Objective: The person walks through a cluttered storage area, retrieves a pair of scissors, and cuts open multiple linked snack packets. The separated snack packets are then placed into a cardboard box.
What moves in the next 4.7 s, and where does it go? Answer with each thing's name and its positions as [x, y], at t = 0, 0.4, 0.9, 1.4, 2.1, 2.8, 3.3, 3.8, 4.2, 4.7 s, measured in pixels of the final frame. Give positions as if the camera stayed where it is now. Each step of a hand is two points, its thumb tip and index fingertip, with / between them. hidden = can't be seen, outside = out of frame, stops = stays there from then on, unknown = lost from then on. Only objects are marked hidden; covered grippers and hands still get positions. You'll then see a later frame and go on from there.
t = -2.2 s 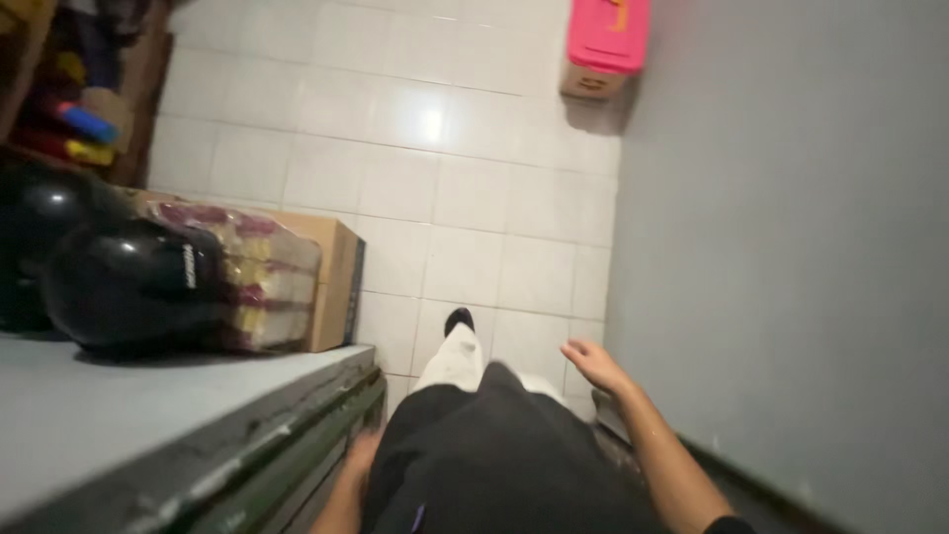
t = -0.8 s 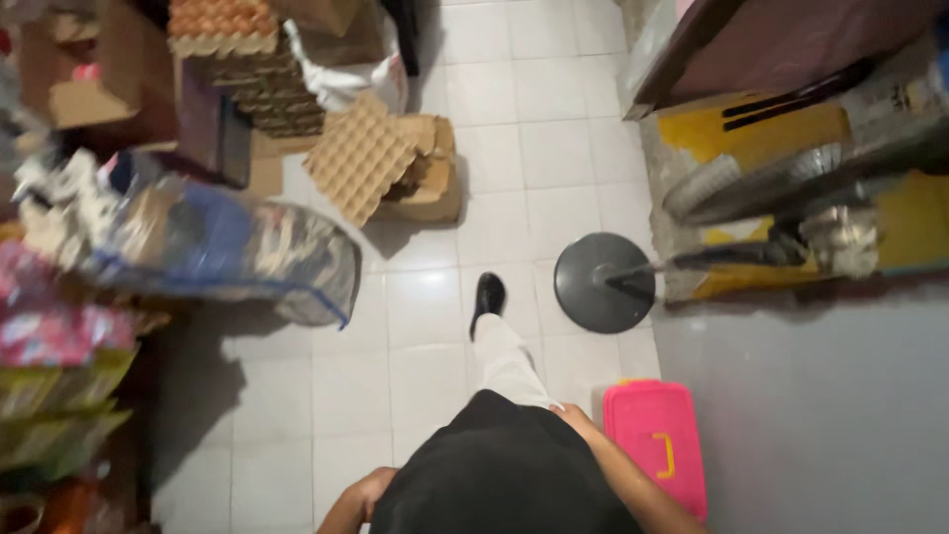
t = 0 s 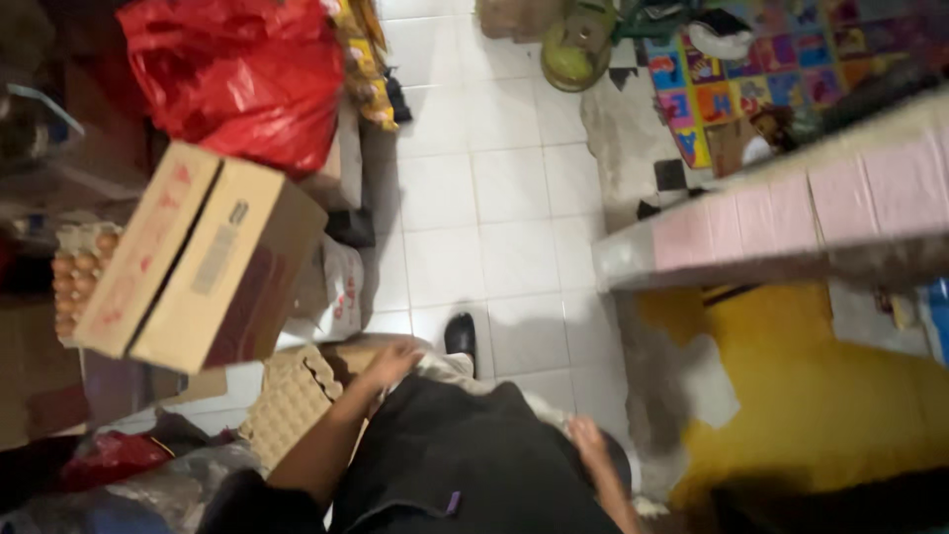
left hand: [429, 347]/[427, 344] outside outside outside outside outside outside outside outside outside
right hand: [573, 398]/[575, 400] [582, 200]/[578, 196] outside outside outside outside outside outside outside outside

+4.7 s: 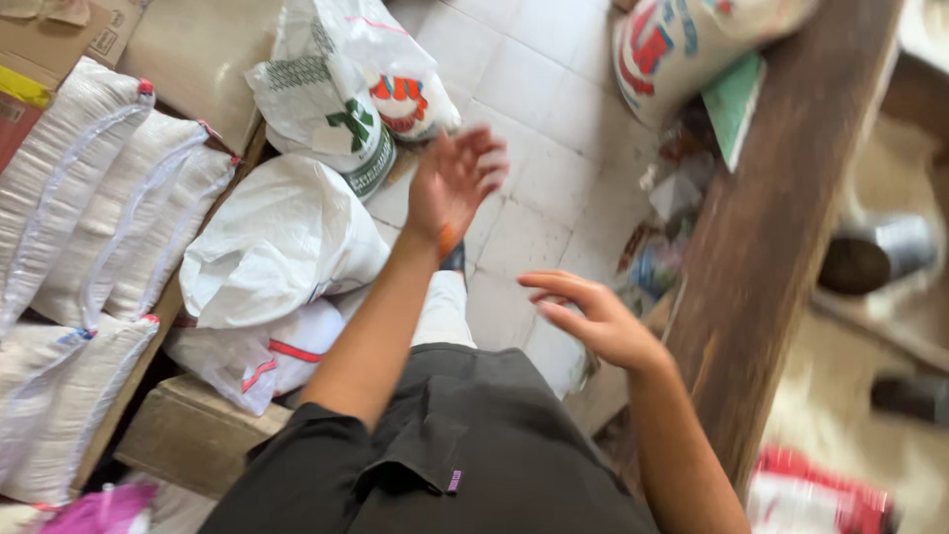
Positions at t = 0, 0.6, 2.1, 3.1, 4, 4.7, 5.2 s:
left hand: [439, 133]/[484, 130] [405, 96]/[400, 107] outside outside outside outside outside
right hand: [538, 309]/[524, 280] [593, 127]/[582, 154] outside outside outside outside outside

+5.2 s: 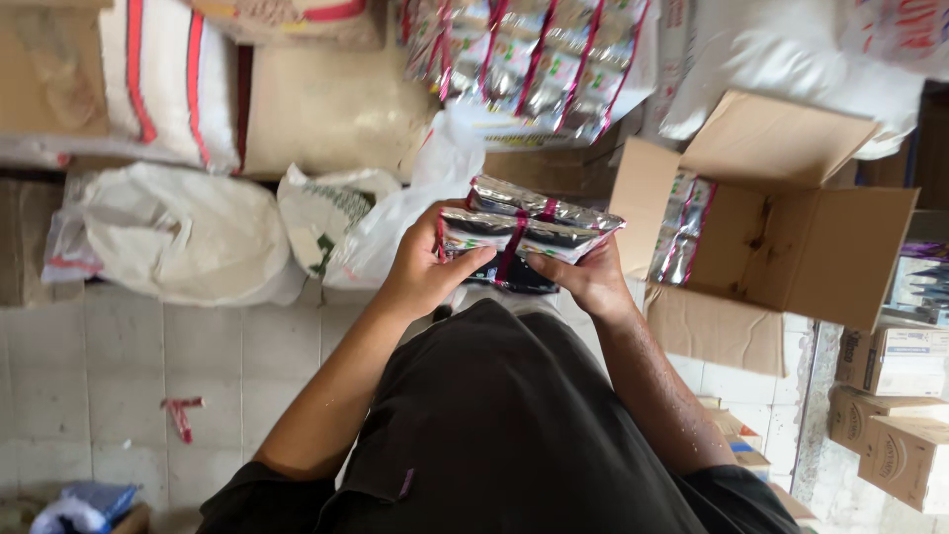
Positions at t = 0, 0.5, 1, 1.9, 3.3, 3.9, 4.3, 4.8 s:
strip of linked silver and pink snack packets: [519, 237] [464, 383] [611, 365] [612, 86] [564, 44] [555, 54] stops
left hand: [490, 248]/[477, 207] [440, 416]/[453, 372] [588, 391]/[609, 350] [596, 93]/[593, 73] [556, 10]/[559, 17] [547, 19]/[558, 26] [545, 26]/[554, 33] outside
right hand: [531, 259]/[537, 222] [489, 398]/[478, 368] [641, 390]/[626, 352] [636, 87]/[691, 26] [594, 2]/outside [584, 9]/[578, 14] [584, 8]/[578, 14] outside

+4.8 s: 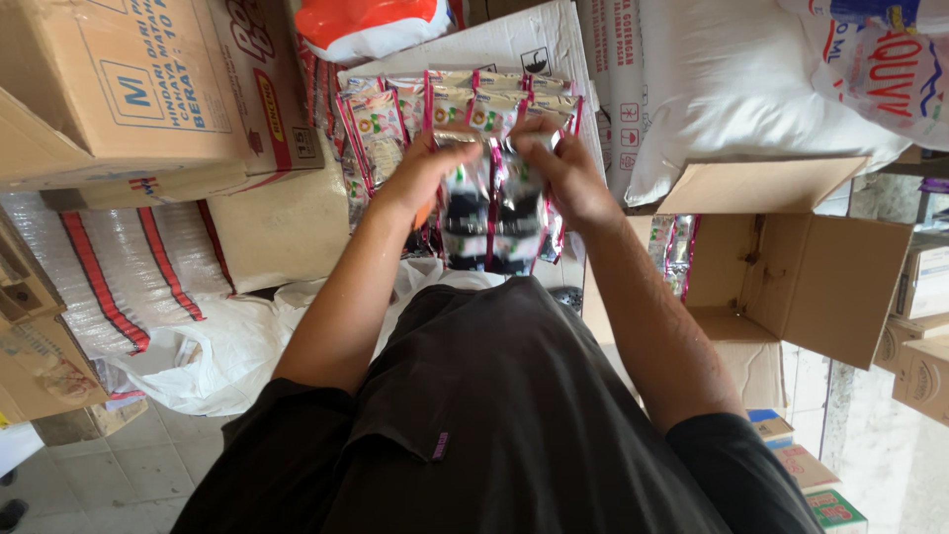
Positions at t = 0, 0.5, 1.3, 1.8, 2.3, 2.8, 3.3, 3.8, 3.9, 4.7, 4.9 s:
strip of linked silver and pink snack packets: [494, 200] [495, 183] [502, 188] [503, 192] [495, 181] [506, 180] [493, 176] [488, 185] [488, 185] hidden hidden
left hand: [472, 150]/[476, 139] [483, 110]/[478, 93] [485, 180]/[493, 180] [492, 183]/[499, 184] [481, 166]/[488, 156] [491, 194]/[497, 195] [474, 176]/[467, 155] [476, 241]/[443, 220] [472, 279]/[451, 263] outside outside
right hand: [525, 149]/[523, 140] [526, 168]/[542, 171] [526, 192]/[515, 164] [526, 183]/[513, 161] [516, 205]/[509, 186] [517, 180]/[506, 170] [536, 196]/[534, 163] [621, 309]/[611, 296] [617, 332]/[608, 321] outside outside

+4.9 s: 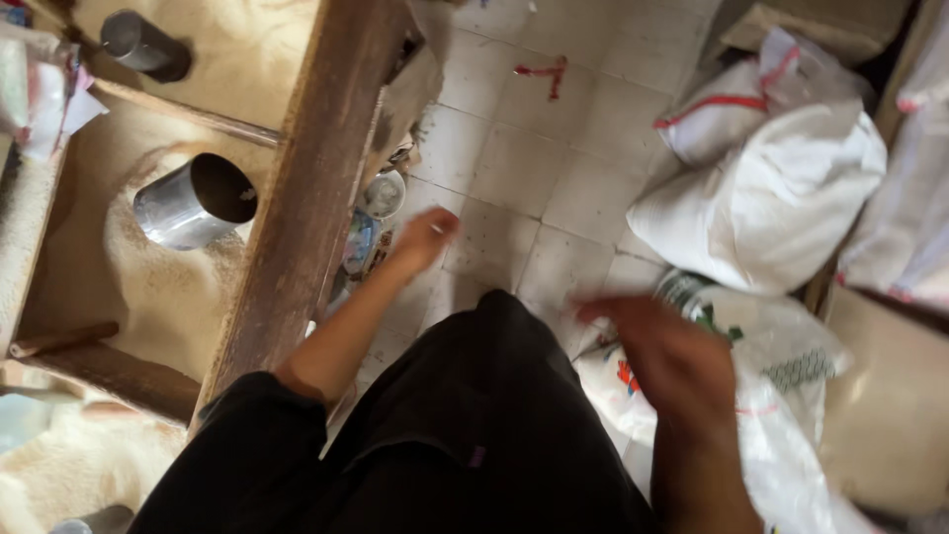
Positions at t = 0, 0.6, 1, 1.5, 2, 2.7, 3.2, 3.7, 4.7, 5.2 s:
left hand: [455, 230]/[455, 227] [433, 233]/[434, 244] [482, 229]/[485, 238] [395, 77]/[397, 88] [472, 53]/[475, 63] [440, 35]/[446, 48] outside outside [36, 25]/[57, 37] outside
right hand: [646, 342]/[613, 328] [585, 92]/[568, 84] [574, 46]/[562, 46] outside outside outside outside outside outside outside

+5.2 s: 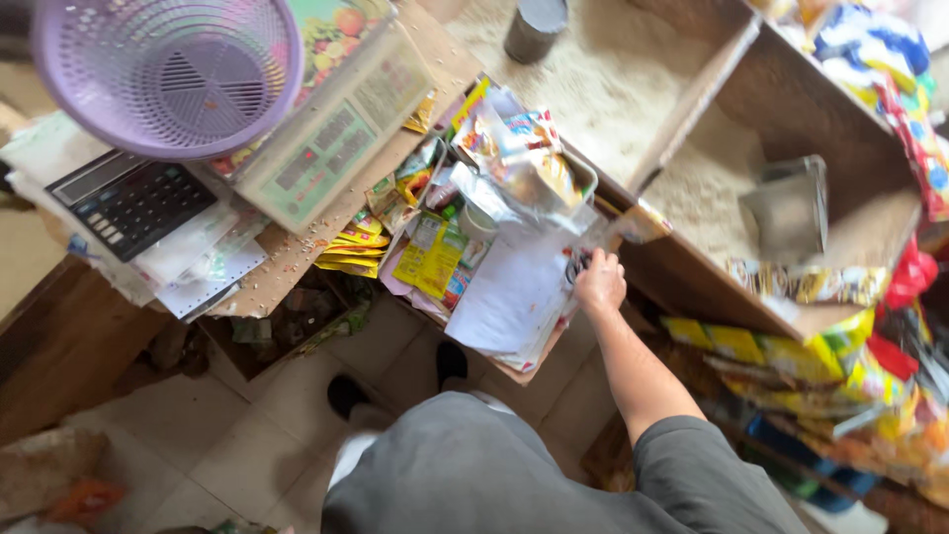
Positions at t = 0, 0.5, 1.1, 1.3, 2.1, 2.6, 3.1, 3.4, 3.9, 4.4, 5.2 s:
scissors with dark handles: [577, 264] [577, 264] [405, 438] [331, 442] [180, 412] [123, 400] outside outside outside outside outside
left hand: [300, 452]/[307, 450] outside/[276, 526] outside outside outside outside outside outside outside outside outside
right hand: [585, 270]/[592, 253] [580, 265]/[589, 252] [397, 446]/[400, 422] [318, 453]/[321, 428] [166, 393]/[199, 382] [107, 405]/[136, 394] outside outside outside outside outside

